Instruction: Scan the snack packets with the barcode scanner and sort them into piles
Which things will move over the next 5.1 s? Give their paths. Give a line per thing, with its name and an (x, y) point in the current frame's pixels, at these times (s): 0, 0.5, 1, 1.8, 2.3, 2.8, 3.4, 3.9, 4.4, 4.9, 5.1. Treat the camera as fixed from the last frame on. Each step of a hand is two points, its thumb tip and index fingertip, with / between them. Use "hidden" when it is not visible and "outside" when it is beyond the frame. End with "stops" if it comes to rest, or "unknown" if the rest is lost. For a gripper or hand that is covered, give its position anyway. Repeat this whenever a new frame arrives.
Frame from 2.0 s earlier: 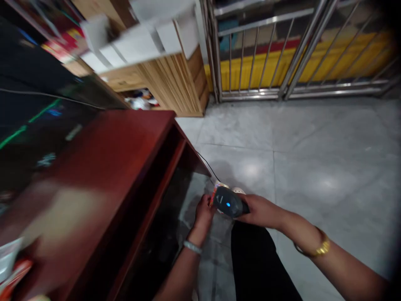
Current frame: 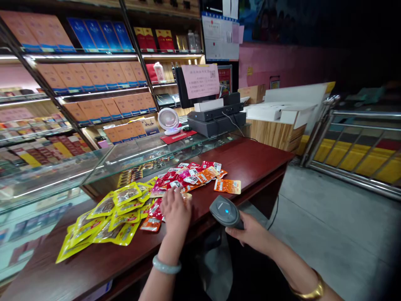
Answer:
grey barcode scanner: (226, 212) (249, 188) (240, 166) (237, 168) (236, 168) (237, 167) (236, 169) (234, 172) (233, 174) stops
orange snack packet: (227, 186) (229, 177) (224, 164) (243, 155) stops
orange snack packet: hidden hidden hidden (218, 173) (222, 169) (240, 166) stops
red snack packet: hidden hidden hidden hidden hidden (221, 171) (222, 168) (222, 165) (230, 162) (234, 159) (234, 159)
left hand: (188, 198)/(182, 188) (225, 182)/(220, 174) (220, 168)/(218, 166) (215, 172)/(208, 168) (221, 171)/(216, 165) (221, 166)/(220, 157) (218, 169)/(215, 162) (213, 162)/(216, 161) (220, 162)/(218, 155) (220, 175)/(213, 168) (221, 175)/(216, 168)
right hand: (225, 230)/(222, 216) (245, 197)/(245, 194) (235, 173)/(239, 178) (232, 175)/(235, 177) (231, 175)/(235, 179) (232, 174)/(236, 178) (231, 176)/(233, 177) (231, 179)/(230, 176) (230, 182)/(229, 179) stops

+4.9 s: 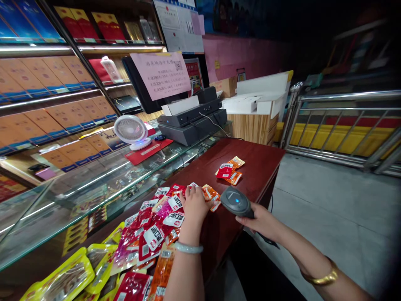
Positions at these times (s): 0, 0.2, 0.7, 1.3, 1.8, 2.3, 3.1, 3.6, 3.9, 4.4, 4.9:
grey barcode scanner: (236, 201) (236, 202) (237, 201) (230, 205) (233, 205) (232, 198) (234, 202) (241, 191) (244, 195) (242, 200) (229, 190)
orange snack packet: (209, 193) (211, 193) (203, 187) (200, 192) (188, 189) (203, 185) (206, 186) (218, 175) (223, 170) stops
orange snack packet: hidden hidden (214, 200) (214, 200) (214, 200) (214, 200) (214, 200) (214, 200) (215, 198) (217, 194) (212, 188)
left hand: (214, 199)/(203, 190) (216, 200)/(206, 190) (209, 184)/(194, 177) (181, 181)/(196, 176) (182, 184)/(190, 186) (198, 182)/(204, 178) (207, 181)/(204, 180) unknown
right hand: (235, 218)/(231, 207) (236, 217)/(232, 208) (235, 216)/(232, 209) (229, 223)/(225, 214) (231, 222)/(230, 216) (229, 215)/(226, 207) (233, 217)/(230, 210) (240, 208)/(239, 204) (243, 211)/(243, 208) (241, 216)/(242, 213) (226, 204)/(230, 205)

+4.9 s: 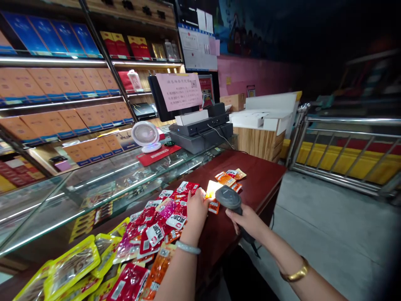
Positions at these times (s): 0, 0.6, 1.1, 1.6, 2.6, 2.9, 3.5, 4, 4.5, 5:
grey barcode scanner: (229, 199) (224, 204) (222, 204) (221, 208) stops
red snack packet: hidden (181, 196) (181, 196) (195, 198) (229, 191) stops
red snack packet: hidden hidden hidden hidden (195, 195) (195, 187) (207, 190) stops
orange snack packet: hidden hidden (191, 214) (191, 214) (191, 214) (191, 214) (191, 214) (197, 208) (202, 199) (216, 188)
left hand: (208, 198)/(206, 196) (205, 193)/(202, 182) (188, 203)/(179, 201) (191, 189)/(191, 188) (195, 200)/(187, 197) (189, 186)/(192, 187) (203, 195)/(202, 188) (193, 195)/(192, 197) (199, 189)/(200, 193) (196, 200)/(197, 194)
right hand: (224, 211)/(228, 213) (220, 218)/(226, 220) (219, 217)/(224, 220) (218, 223)/(221, 221) (217, 223)/(219, 220) (217, 224)/(219, 222) (217, 225)/(219, 221) (217, 225)/(219, 222) stops

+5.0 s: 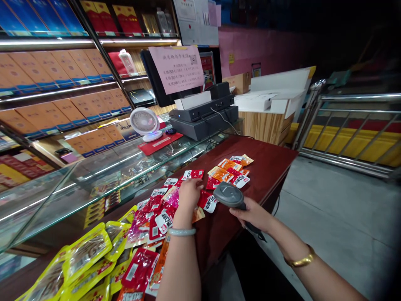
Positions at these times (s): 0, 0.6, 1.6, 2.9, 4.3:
red snack packet: (207, 201) (212, 206) (207, 175) (214, 174) hidden
red snack packet: (193, 175) (193, 175) (193, 175) (201, 172) (218, 182)
magenta snack packet: (171, 197) (171, 197) (171, 197) hidden (180, 204)
left hand: (202, 187)/(202, 181) (208, 196)/(207, 189) (198, 175)/(199, 172) (196, 172)/(191, 167) (191, 207)/(181, 196)

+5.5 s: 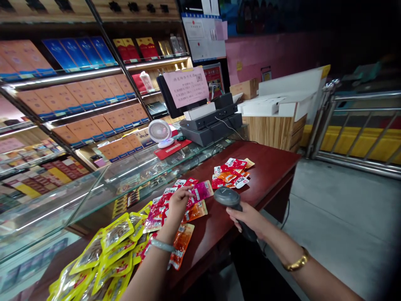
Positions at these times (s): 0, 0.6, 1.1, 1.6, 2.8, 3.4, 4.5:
grey barcode scanner: (227, 198) (230, 201) (229, 201) (222, 192) (216, 206) (228, 199) (227, 194)
magenta snack packet: (200, 191) (218, 175) (218, 175) (218, 175) (218, 175) (218, 175) hidden
orange snack packet: (196, 211) (196, 211) (193, 193) hidden (213, 186) (213, 186) hidden
orange snack packet: hidden hidden hidden hidden (193, 188) (207, 189) (225, 172)
left hand: (188, 196)/(194, 196) (198, 216)/(195, 201) (190, 189)/(189, 187) unknown
right hand: (225, 208)/(233, 218) (228, 213)/(235, 218) (227, 213)/(234, 219) (219, 204)/(226, 209) (215, 219)/(220, 219) (226, 210)/(232, 214) (225, 204)/(232, 209)

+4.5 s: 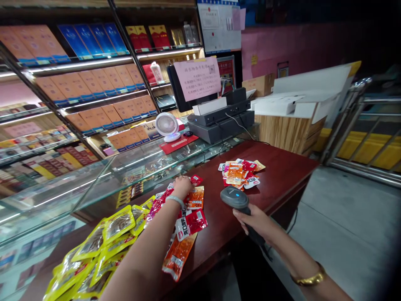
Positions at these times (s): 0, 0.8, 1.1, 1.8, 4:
grey barcode scanner: (234, 199) (226, 186) (231, 192) (230, 202) (243, 220)
red snack packet: (193, 181) (204, 176) (218, 180) (218, 180) hidden
orange snack packet: (195, 198) (195, 198) (195, 198) (202, 204) (229, 184)
left hand: (195, 184)/(190, 181) (202, 182)/(200, 175) (214, 176)/(210, 172) (205, 194)/(203, 191) (218, 198)/(213, 182)
right hand: (232, 210)/(238, 215) (222, 199)/(227, 204) (227, 204)/(234, 208) (226, 216)/(234, 222) (237, 238)/(245, 237)

